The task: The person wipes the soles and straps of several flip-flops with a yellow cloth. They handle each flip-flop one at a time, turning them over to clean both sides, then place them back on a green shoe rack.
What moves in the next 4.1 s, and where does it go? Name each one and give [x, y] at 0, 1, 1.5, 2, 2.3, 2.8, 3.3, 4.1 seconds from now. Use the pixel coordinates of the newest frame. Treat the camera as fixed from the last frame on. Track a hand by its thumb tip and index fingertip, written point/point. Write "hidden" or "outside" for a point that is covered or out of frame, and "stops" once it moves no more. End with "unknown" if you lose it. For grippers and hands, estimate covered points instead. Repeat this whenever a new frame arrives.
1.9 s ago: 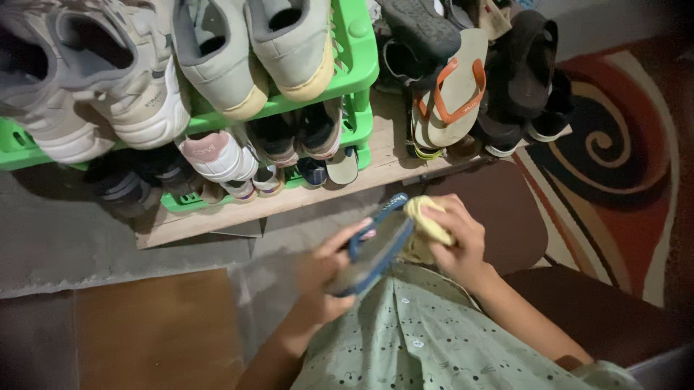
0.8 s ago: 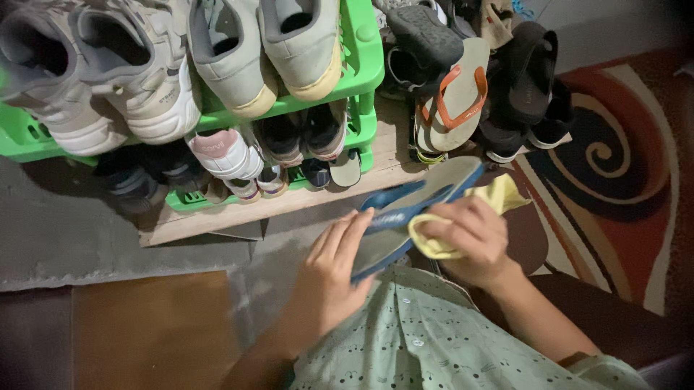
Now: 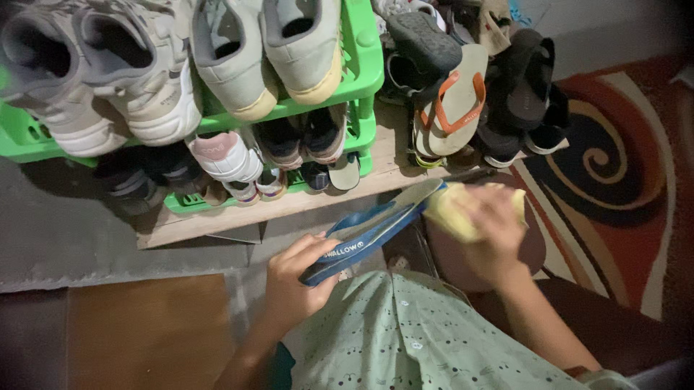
blue-strapped flip-flop: [371, 232] [366, 244] [364, 242] [359, 242] [366, 247] [362, 238] [361, 240] [380, 223]
yellow cloth: [461, 212] [422, 224] [418, 225] [427, 221] [435, 211] [435, 218] [432, 207] [441, 181]
left hand: [339, 271]/[337, 242] [379, 252]/[383, 226] [378, 248]/[377, 227] [358, 251]/[343, 238] [379, 251]/[371, 231] [364, 254]/[358, 234] [341, 256]/[351, 245] [373, 262]/[377, 242]
right hand: [441, 219]/[447, 202] [399, 260]/[398, 238] [409, 255]/[398, 237] [421, 229]/[422, 197] [400, 244]/[388, 226] [424, 227]/[408, 205] [432, 218]/[418, 192] [443, 196]/[423, 169]

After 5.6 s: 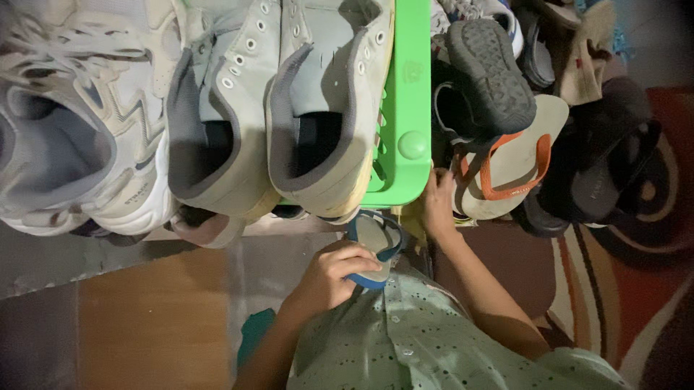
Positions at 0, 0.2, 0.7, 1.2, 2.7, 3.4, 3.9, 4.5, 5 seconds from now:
blue-strapped flip-flop: [373, 247] [375, 253] [402, 295] [414, 273] [374, 272] [363, 253] [360, 250] [352, 227] [352, 221]
left hand: [351, 278]/[374, 268] [352, 281]/[374, 273] [379, 333]/[387, 330] [340, 270]/[331, 251] [347, 269]/[350, 265] [344, 280]/[352, 277] [340, 271]/[349, 265] [340, 259]/[335, 227] [336, 252]/[338, 220]
right hand: [423, 195]/[430, 158] [414, 202]/[433, 173] [429, 264]/[412, 250] [452, 283]/[451, 272] [398, 296]/[413, 289] [374, 287]/[382, 271] [372, 282]/[379, 265] [367, 231]/[375, 217] [358, 238]/[370, 217]

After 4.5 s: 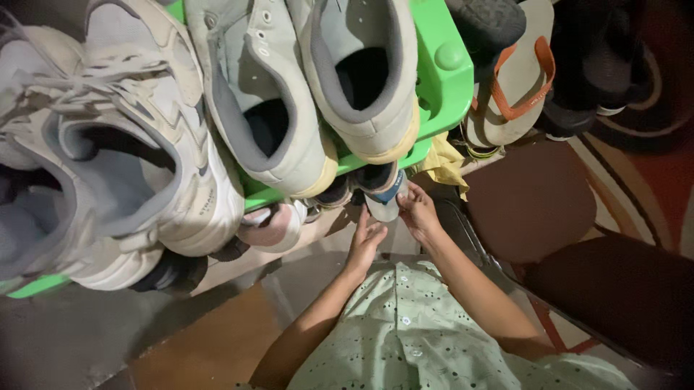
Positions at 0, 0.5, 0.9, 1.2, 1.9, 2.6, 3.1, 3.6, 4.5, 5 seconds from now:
blue-strapped flip-flop: [384, 197] [382, 190] [384, 195] [390, 184] stops
yellow cloth: [442, 163] [442, 163] [442, 163] [443, 156] [487, 143] [647, 92] [647, 82] [688, 73] [559, 298] [544, 359]
orange-strapped flip-flop: [518, 78] [518, 78] [518, 78] [518, 78] [518, 78] [518, 78] [515, 68] [554, 100] [530, 237] [474, 251]
left hand: [386, 228]/[367, 204] [381, 221]/[369, 195] [385, 225]/[367, 194] [390, 232]/[376, 213] [464, 182]/[444, 162] [524, 129]/[487, 116] [503, 116]/[490, 103] [512, 136]/[499, 128] [493, 267]/[480, 240] [449, 260]/[438, 245]
right hand: [399, 195]/[401, 180] [393, 204]/[396, 181] [394, 201]/[400, 180] [426, 175]/[440, 158] [473, 151]/[471, 134] [617, 126]/[649, 94] [634, 108]/[667, 85] [654, 111]/[652, 79] [499, 279]/[510, 252] [487, 308]/[496, 275]

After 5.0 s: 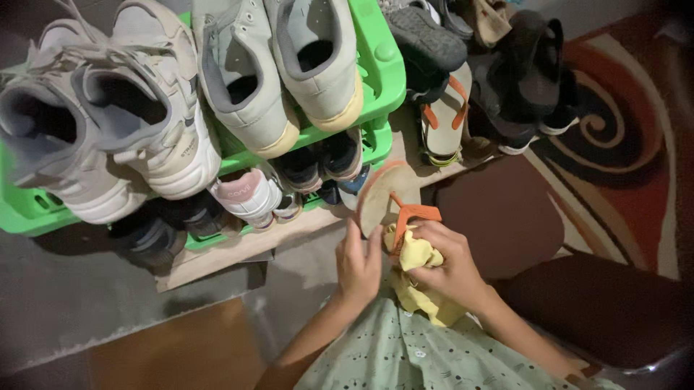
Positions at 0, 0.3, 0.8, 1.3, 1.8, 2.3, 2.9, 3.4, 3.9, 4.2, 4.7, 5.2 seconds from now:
yellow cloth: [421, 271] [443, 247] [418, 248] [429, 249] [436, 253] [479, 262] [473, 264] [507, 229] [509, 233] [505, 223] [500, 225] [490, 223]
orange-strapped flip-flop: [393, 214] [382, 197] [383, 195] [392, 187] [403, 194] [421, 223] [423, 216] [453, 226] [431, 250] [430, 253] [428, 258] [445, 239]
left hand: [378, 229]/[371, 219] [365, 215]/[354, 201] [359, 206]/[345, 189] [367, 201]/[348, 179] [373, 208]/[356, 183] [396, 220]/[379, 195] [404, 246]/[386, 218] [409, 268]/[425, 259] [392, 279]/[412, 269] [380, 282]/[400, 270] [383, 288]/[402, 271] [414, 266]/[392, 231]
right hand: [411, 268]/[415, 237] [452, 245]/[444, 212] [431, 268]/[398, 247] [443, 271]/[413, 242] [448, 274]/[418, 245] [492, 254]/[458, 231] [485, 243]/[465, 219] [463, 257]/[439, 246] [485, 252]/[453, 250] [490, 239]/[462, 223] [504, 236]/[477, 212] [492, 225]/[486, 192]

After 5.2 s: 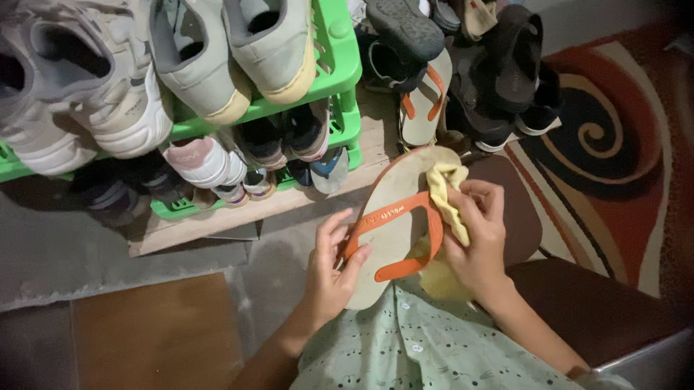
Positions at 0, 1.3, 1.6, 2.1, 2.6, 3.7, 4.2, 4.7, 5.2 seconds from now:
yellow cloth: [447, 217] [437, 217] [400, 233] [386, 214] [403, 222] [392, 222] [409, 220] [459, 214] [461, 220]
orange-strapped flip-flop: [396, 225] [378, 179] [380, 162] [373, 149] [357, 147] [400, 170] [415, 201] [393, 223] [390, 232]
left hand: [367, 250]/[350, 213] [350, 214]/[328, 183] [352, 210]/[329, 180] [339, 205]/[325, 170] [326, 200]/[311, 171] [358, 225]/[350, 189] [360, 240]/[343, 223] [349, 253]/[345, 240] [343, 266]/[351, 238]
right hand: [450, 219]/[445, 184] [447, 220]/[446, 179] [393, 258]/[381, 239] [381, 239]/[362, 197] [401, 248]/[387, 225] [396, 258]/[382, 229] [416, 246]/[400, 228] [462, 215]/[451, 185] [460, 219]/[456, 198]

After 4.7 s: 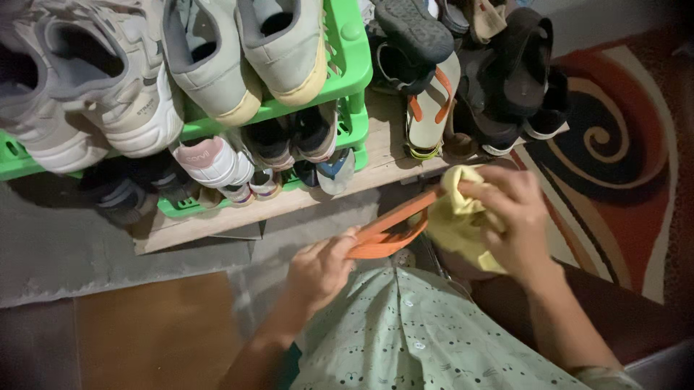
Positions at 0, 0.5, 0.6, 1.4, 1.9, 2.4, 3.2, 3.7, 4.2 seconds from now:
yellow cloth: [463, 217] [464, 222] [465, 222] [460, 229] [449, 220] [423, 234] [427, 225] [439, 220] [440, 216]
orange-strapped flip-flop: [396, 224] [393, 234] [394, 236] [388, 238] [365, 236] [353, 232] [355, 221] [349, 236] [354, 234]
left hand: [351, 254]/[348, 241] [345, 267]/[353, 239] [347, 261]/[355, 233] [374, 246]/[373, 229] [351, 240]/[350, 234] [334, 234]/[329, 211] [334, 270]/[280, 227] [336, 249]/[339, 224] [330, 251]/[330, 228]
right hand: [465, 218]/[455, 187] [463, 221]/[460, 200] [458, 219]/[462, 192] [455, 223]/[456, 191] [449, 232]/[464, 186] [432, 248]/[419, 221] [426, 250]/[419, 221] [438, 235]/[409, 221] [443, 231]/[432, 213]

